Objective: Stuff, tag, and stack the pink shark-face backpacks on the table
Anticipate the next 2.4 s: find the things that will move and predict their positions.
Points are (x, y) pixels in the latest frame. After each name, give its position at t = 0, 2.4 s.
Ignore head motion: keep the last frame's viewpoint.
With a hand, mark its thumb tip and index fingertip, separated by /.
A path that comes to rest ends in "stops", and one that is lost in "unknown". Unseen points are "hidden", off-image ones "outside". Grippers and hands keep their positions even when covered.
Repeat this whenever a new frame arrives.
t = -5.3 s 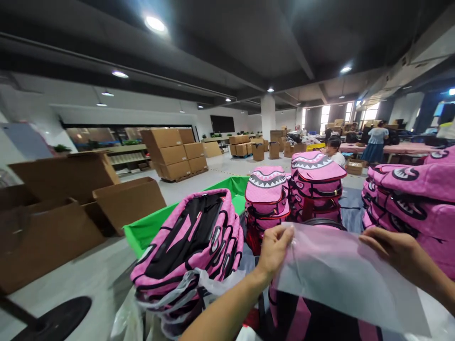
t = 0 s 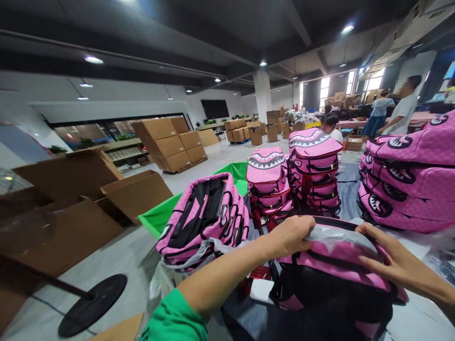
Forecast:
pink shark-face backpack: (334, 282) (324, 276)
large translucent white wrapping sheet: (338, 243) (334, 328)
left hand: (307, 242)/(311, 233) (349, 326)/(338, 323)
right hand: (355, 250)/(356, 244) (343, 315)/(359, 326)

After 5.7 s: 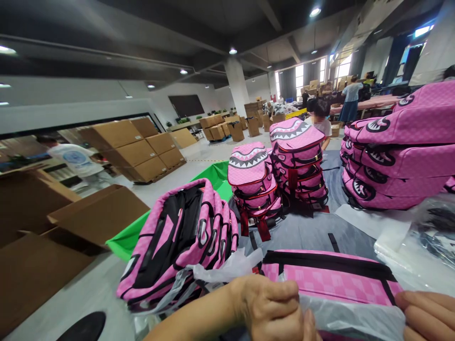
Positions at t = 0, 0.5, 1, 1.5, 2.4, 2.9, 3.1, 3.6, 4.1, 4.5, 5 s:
pink shark-face backpack: (331, 296) (335, 290) (336, 295) (328, 275) (319, 275) (327, 280) (330, 282) (337, 298) (322, 288) (319, 289) (325, 303)
large translucent white wrapping sheet: (348, 318) (336, 306) (362, 295) (328, 236) (329, 211) (337, 217) (341, 220) (349, 229) (346, 234) (345, 233) (351, 235)
piece of clear tape: hidden hidden hidden hidden hidden outside outside outside (353, 243) (346, 241) (345, 241)
left hand: outside/(299, 321) outside/(281, 322) (402, 313)/(344, 298) (354, 231)/(333, 251) (340, 216)/(320, 221) unknown

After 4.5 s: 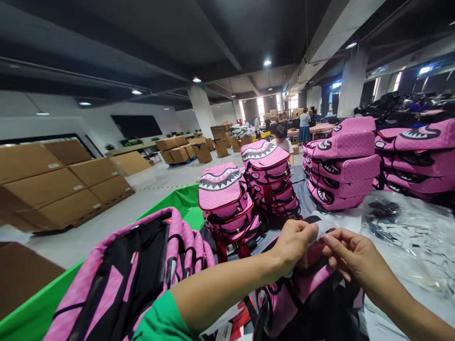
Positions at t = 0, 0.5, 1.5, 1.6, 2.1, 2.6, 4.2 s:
pink shark-face backpack: (309, 292) (317, 304) (323, 288) (313, 284) (307, 251) (300, 246) (300, 246)
large translucent white wrapping sheet: (320, 229) (324, 230) (323, 234) (308, 212) (287, 211) stops
small translucent white wrapping sheet: hidden hidden hidden hidden outside outside (315, 340)
red and black hang tags: hidden hidden hidden hidden (303, 288) (303, 288) (285, 295)
left hand: (325, 221)/(312, 243) (330, 225)/(320, 246) (331, 227)/(324, 238) (313, 207)/(315, 219) (293, 226)/(284, 210) outside (281, 266)/(282, 260)
right hand: (323, 237)/(322, 244) (310, 238)/(320, 246) unknown

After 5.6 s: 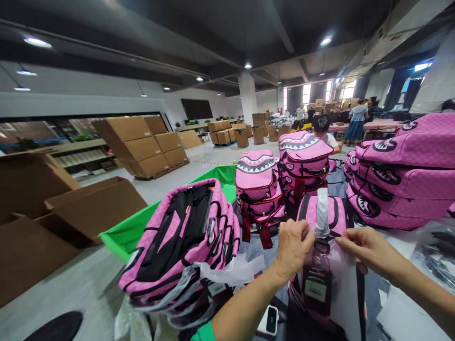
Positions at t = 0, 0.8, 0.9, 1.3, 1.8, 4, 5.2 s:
small translucent white wrapping sheet: (334, 279) (330, 288) (330, 286) (326, 291) (333, 302) (346, 294) (341, 297)
red and black hang tags: (316, 284) (316, 285) (318, 285) hidden hidden (326, 283) (320, 291)
left hand: (311, 231)/(310, 237) (310, 241)/(311, 243) (309, 239)/(310, 242) (307, 243)/(313, 241) (323, 252)/(322, 241) (337, 261)/(322, 258) (336, 244)/(330, 257)
right hand: (329, 237)/(350, 251) (324, 245)/(309, 236) (331, 242)/(313, 237) (319, 234)/(314, 240) (331, 240)/(323, 247) outside (336, 251)/(339, 263)

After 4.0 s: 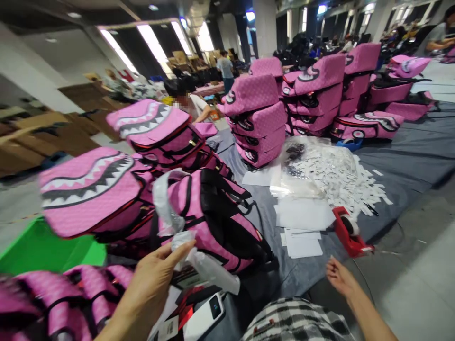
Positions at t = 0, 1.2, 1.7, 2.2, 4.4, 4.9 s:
pink shark-face backpack: (210, 227) (210, 227) (210, 227) (210, 227) (227, 211) (236, 211)
small translucent white wrapping sheet: (206, 265) (202, 273) (207, 266) (203, 293) hidden hidden
red and black hang tags: (186, 275) (166, 300) (177, 298) (185, 318) hidden hidden
left hand: (201, 238)/(198, 241) (182, 230)/(190, 242) (190, 233)/(192, 244) (186, 231)/(204, 257) (193, 205)/(189, 209) (204, 201)/(201, 201)
right hand: (322, 244)/(326, 260) (181, 239)/(198, 241) (198, 235)/(201, 237) (159, 270)/(169, 268) (210, 211)/(206, 214) unknown

